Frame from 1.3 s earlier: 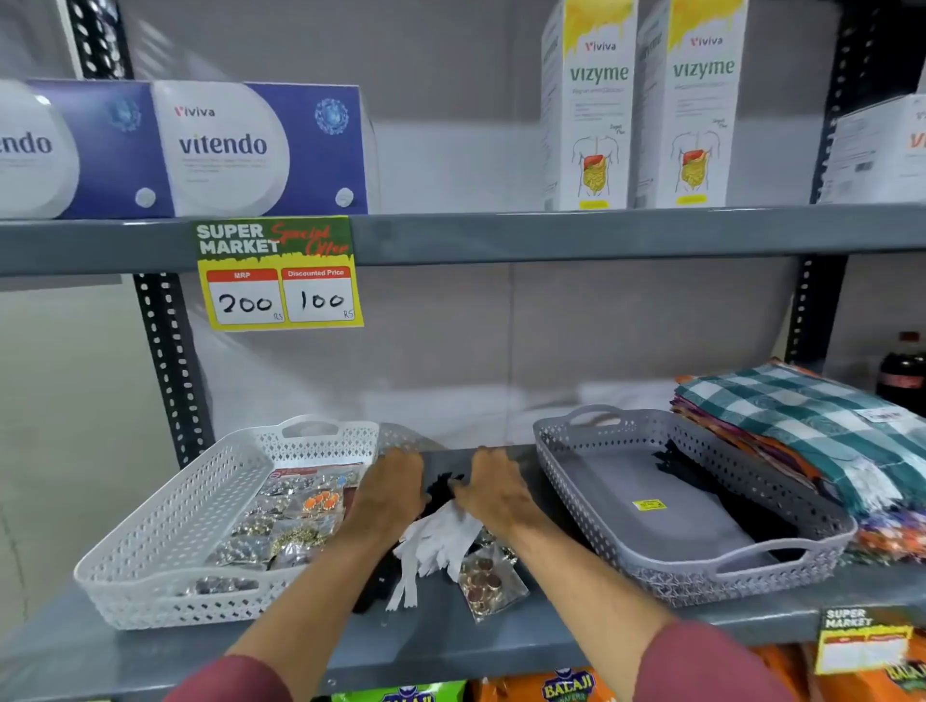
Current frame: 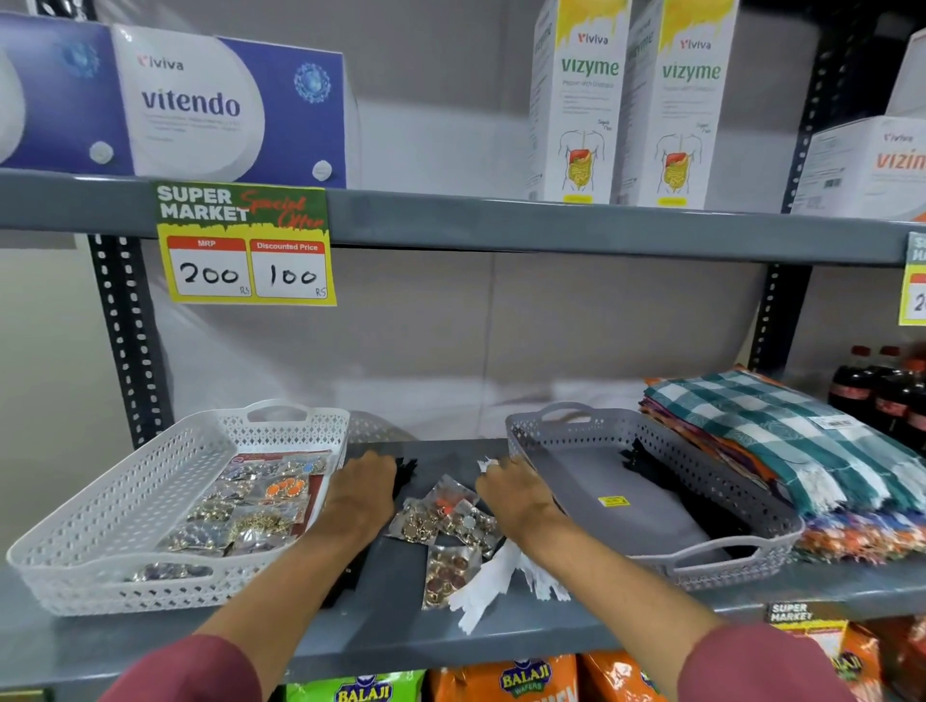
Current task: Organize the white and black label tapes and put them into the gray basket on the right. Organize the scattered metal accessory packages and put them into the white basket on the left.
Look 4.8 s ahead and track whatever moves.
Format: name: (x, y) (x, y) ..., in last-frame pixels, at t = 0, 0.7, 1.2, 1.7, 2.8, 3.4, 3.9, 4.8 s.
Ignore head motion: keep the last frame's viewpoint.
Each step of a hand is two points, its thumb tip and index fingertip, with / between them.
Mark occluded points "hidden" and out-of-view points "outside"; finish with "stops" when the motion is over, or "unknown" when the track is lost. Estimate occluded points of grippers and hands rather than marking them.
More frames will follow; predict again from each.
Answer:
white zipper tape bundle: (503, 567) (532, 564) (533, 561) (507, 563) stops
black zipper tape bundle: (362, 543) (502, 499) (509, 538) stops
packet of copper metal accessories: (450, 575) (450, 575) (450, 575) (450, 575) (450, 575) (441, 585) (379, 488) (356, 515)
packet of red accessories: (449, 499) (449, 499) (449, 495) (449, 492) (372, 486) hidden hidden hidden
left hand: (370, 483)/(380, 471) (497, 443)/(477, 463) (477, 472)/(479, 485) (451, 493)/(455, 480) (412, 426)/(416, 431) (390, 526)/(407, 520) (342, 445)/(360, 441) (367, 522)/(377, 498)
right hand: (509, 499)/(498, 481) (533, 440)/(536, 451) (500, 475)/(494, 485) (449, 529)/(463, 508) (398, 492)/(412, 486) (439, 560)/(435, 557) (386, 467)/(382, 464) (375, 492)/(380, 484)

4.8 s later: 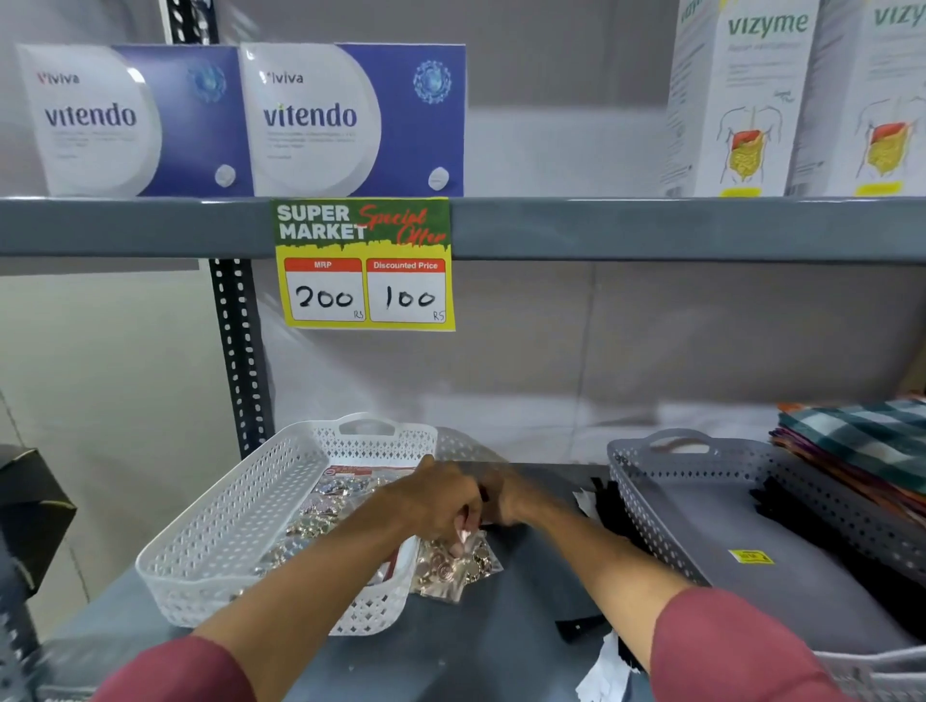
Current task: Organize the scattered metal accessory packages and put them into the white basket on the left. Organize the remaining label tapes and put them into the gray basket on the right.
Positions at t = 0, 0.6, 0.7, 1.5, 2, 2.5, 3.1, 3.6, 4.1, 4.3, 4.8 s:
white zipper tape bundle: (608, 659) (608, 659) (608, 659) (608, 659) (608, 659) (608, 659) (608, 659) (655, 604) (626, 601) (634, 592) (795, 490)
black zipper tape bundle: (619, 528) (619, 528) (619, 528) (619, 528) (619, 528) (619, 528) (619, 528) (617, 577) (570, 571) (574, 581) (788, 499)
packet of copper metal accessories: (453, 550) (403, 419) (368, 426) (341, 482) stops
packet of red accessories: hidden (477, 429) (441, 409) (383, 477) stops
packet of silver metal accessories: (437, 573) (437, 573) (437, 573) (437, 573) (444, 554) (385, 425) (331, 502) stops
packet of silver and gold accessories: (479, 562) (479, 562) (479, 562) (479, 562) (474, 577) (446, 433) (374, 501) stops
left hand: (462, 555)/(471, 529) (383, 421)/(386, 409) (355, 422)/(352, 417) (422, 448)/(424, 442) (460, 553)/(473, 528) (357, 428)/(375, 419) (357, 468)/(351, 455) (600, 540)/(597, 556) (561, 523)/(538, 533) (553, 528)/(532, 535) (671, 422)/(649, 439)
right hand: (466, 519)/(470, 509) (483, 415)/(485, 404) (452, 398)/(454, 389) (444, 448)/(443, 449) (475, 566)/(482, 544) (461, 439)/(463, 418) (396, 468)/(395, 445) (614, 508)/(610, 507) (603, 547)/(604, 529) (602, 538)/(608, 531) (723, 423)/(761, 438)

